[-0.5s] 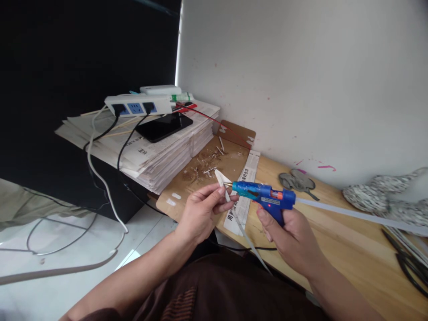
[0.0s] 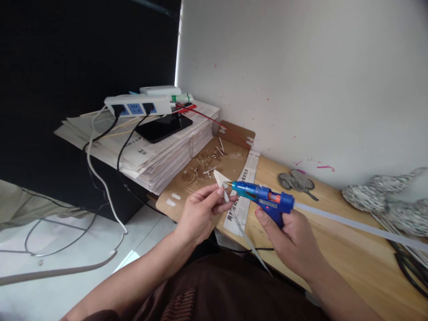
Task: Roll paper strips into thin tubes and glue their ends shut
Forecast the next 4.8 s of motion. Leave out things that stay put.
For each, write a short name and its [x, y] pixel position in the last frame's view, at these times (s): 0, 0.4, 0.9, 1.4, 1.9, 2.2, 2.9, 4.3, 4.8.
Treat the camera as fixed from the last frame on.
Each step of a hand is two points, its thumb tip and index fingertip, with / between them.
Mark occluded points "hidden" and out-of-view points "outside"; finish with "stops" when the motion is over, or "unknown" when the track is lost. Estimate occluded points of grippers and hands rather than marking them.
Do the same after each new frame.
blue hot glue gun: [267, 199] [259, 188] [233, 171] [231, 172] [228, 174] stops
thin rolled paper tube: [241, 228] [238, 227] [232, 233] [232, 234] [236, 236] [237, 231] [250, 219] [299, 210] [298, 222]
left hand: [226, 189]/[227, 188] [220, 191]/[221, 190] [209, 196]/[210, 193] [208, 198]/[208, 195] [215, 200]/[215, 196] [219, 199]/[218, 194] [241, 203]/[240, 200] [288, 201]/[280, 191] [282, 208]/[276, 202]
right hand: [257, 213]/[263, 224] [251, 198]/[252, 201] [231, 172]/[221, 175] unknown

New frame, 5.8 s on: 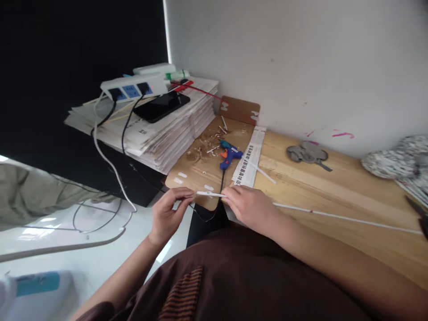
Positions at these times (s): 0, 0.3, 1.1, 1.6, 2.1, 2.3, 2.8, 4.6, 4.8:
thin rolled paper tube: [304, 210] [285, 185] [268, 165] [264, 161] [270, 164] [272, 163] [278, 172] outside hidden
left hand: [193, 199]/[193, 193] [190, 196]/[191, 192] [186, 188]/[190, 186] [189, 186]/[189, 187] [189, 190]/[191, 186] [188, 191]/[191, 187] [190, 194]/[191, 192] unknown
right hand: [226, 199]/[227, 199] [214, 189]/[213, 190] [210, 184]/[203, 184] [208, 184]/[199, 182] [208, 186]/[200, 186] [206, 185]/[201, 186] [209, 191]/[203, 194] outside outside

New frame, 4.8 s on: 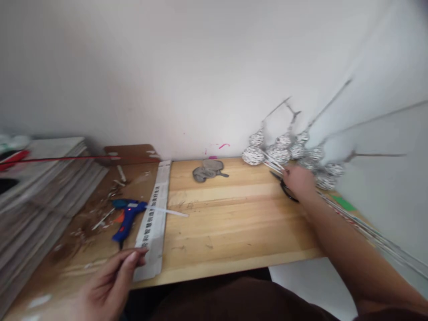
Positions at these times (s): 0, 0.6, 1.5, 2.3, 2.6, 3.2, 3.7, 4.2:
newspaper strip with bold headline: [154, 215] [154, 215] [154, 210] [153, 211] [153, 247] [204, 220] [222, 218] [221, 220]
left hand: [137, 260]/[143, 252] [138, 268]/[144, 248] [138, 278]/[142, 254] [120, 274]/[134, 254] outside/[127, 284] [185, 272]/[190, 289] [205, 175]/[201, 168] [206, 172]/[203, 171]
right hand: [284, 170]/[285, 173] [201, 220]/[198, 221] [152, 262]/[153, 249] [156, 257]/[150, 242] [161, 246]/[147, 237] [204, 170]/[202, 162] [227, 176]/[229, 163] [226, 176]/[227, 165]

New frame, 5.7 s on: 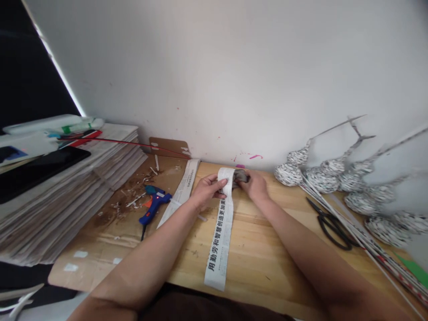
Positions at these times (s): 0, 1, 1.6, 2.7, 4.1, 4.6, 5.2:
newspaper strip with bold headline: [221, 226] [226, 225] [229, 231] [227, 238] stops
paper strip with green leaf print: hidden [241, 208] [240, 212] [239, 221] stops
newspaper strips with photo print: hidden hidden hidden [198, 210] [202, 214] [184, 209] [186, 196]
crumpled grey cloth: [241, 177] [249, 179] stops
left hand: [228, 181]/[228, 178] [228, 184]/[227, 179] [225, 182]/[221, 184] [199, 172]/[196, 165] [195, 240]/[181, 246] [170, 241]/[161, 245] [180, 218]/[173, 217]
right hand: [238, 180]/[241, 176] [240, 184]/[246, 192] [241, 183]/[245, 192] [235, 190]/[233, 190] [233, 193]/[231, 194] stops

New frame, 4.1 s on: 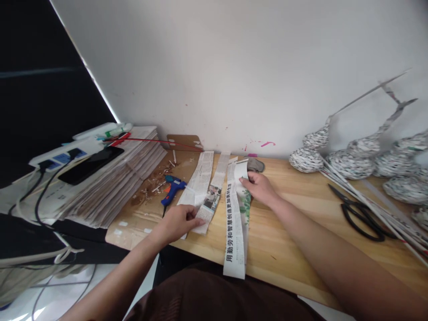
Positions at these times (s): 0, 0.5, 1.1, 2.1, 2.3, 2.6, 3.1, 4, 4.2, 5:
newspaper strips with photo print: [210, 198] [193, 193] [195, 182] [159, 165] [191, 148] [191, 110] [200, 123] [190, 178] [193, 190] [199, 204]
left hand: [203, 219]/[193, 223] [182, 217]/[176, 221] [190, 199]/[185, 200] [143, 152]/[156, 139] [167, 113]/[174, 112] [177, 84]/[180, 82] [183, 103]/[187, 104] [182, 179]/[184, 175] [186, 204]/[189, 203] [212, 181]/[208, 168]

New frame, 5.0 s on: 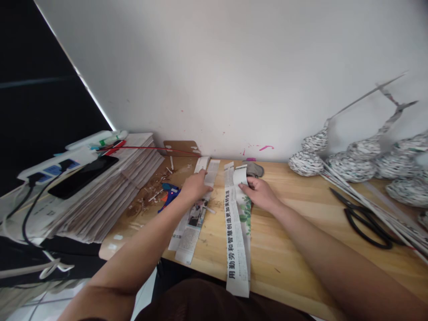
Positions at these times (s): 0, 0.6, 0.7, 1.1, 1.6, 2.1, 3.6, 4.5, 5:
newspaper strip with bold headline: [235, 232] [235, 233] [235, 233] [235, 232] [235, 232] [235, 232] [225, 235] hidden hidden
paper strip with green leaf print: [245, 214] [246, 215] [246, 215] [246, 214] [246, 215] [246, 215] [245, 221] [241, 222] [233, 231]
newspaper strips with photo print: [198, 212] [198, 214] [198, 213] [198, 212] [192, 203] stops
left hand: [211, 188]/[206, 175] [213, 190]/[209, 177] [214, 184]/[208, 176] [215, 181]/[210, 178] [201, 174]/[197, 156] [202, 172]/[203, 156] [244, 314]/[248, 314] [232, 291]/[237, 275] [205, 281]/[209, 276]
right hand: [240, 185]/[237, 186] [240, 186]/[238, 186] [240, 185]/[237, 186] [240, 185]/[236, 185] [240, 185]/[237, 186] [240, 185]/[238, 186] [246, 179]/[243, 179] [246, 179]/[246, 181] [234, 191]/[235, 194]

